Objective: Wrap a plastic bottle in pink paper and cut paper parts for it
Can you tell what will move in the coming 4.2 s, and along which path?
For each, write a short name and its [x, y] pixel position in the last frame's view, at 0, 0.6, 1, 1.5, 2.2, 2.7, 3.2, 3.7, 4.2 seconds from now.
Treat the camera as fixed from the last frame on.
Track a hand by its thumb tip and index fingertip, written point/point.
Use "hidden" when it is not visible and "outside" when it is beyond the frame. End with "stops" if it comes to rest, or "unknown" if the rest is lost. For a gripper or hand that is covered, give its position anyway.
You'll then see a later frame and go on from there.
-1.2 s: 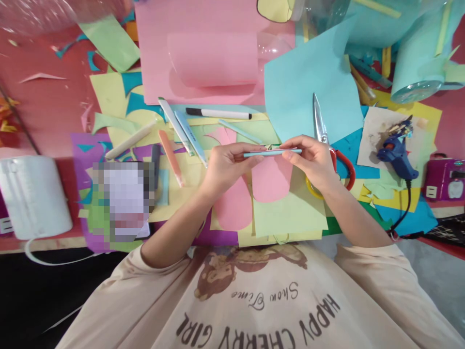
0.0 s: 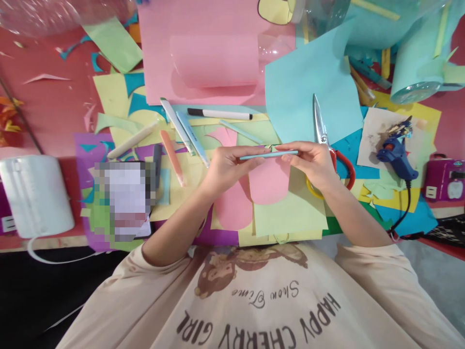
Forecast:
rounded pink paper piece with light blue strip: [270, 178] [267, 187] [269, 184] [272, 176] [272, 172] [290, 154] [288, 154] [289, 154] [292, 145]
rounded pink paper piece: [234, 205] [234, 205] [234, 205] [234, 205] [234, 205] [234, 205] [234, 205] [234, 205] [249, 180]
left hand: [267, 160]/[269, 150] [268, 160]/[268, 153] [267, 161]/[271, 153] [261, 152]/[260, 148] [257, 144]/[246, 144] [235, 128]/[241, 129] [238, 138]/[247, 133] [233, 191]/[233, 178] [258, 165]/[250, 162]
right hand: [281, 158]/[278, 148] [281, 159]/[277, 157] [280, 159]/[274, 155] [285, 152]/[283, 150] [292, 145]/[296, 145] [317, 124]/[312, 128] [304, 135]/[300, 139] [304, 139]/[301, 157] [280, 166]/[272, 165]

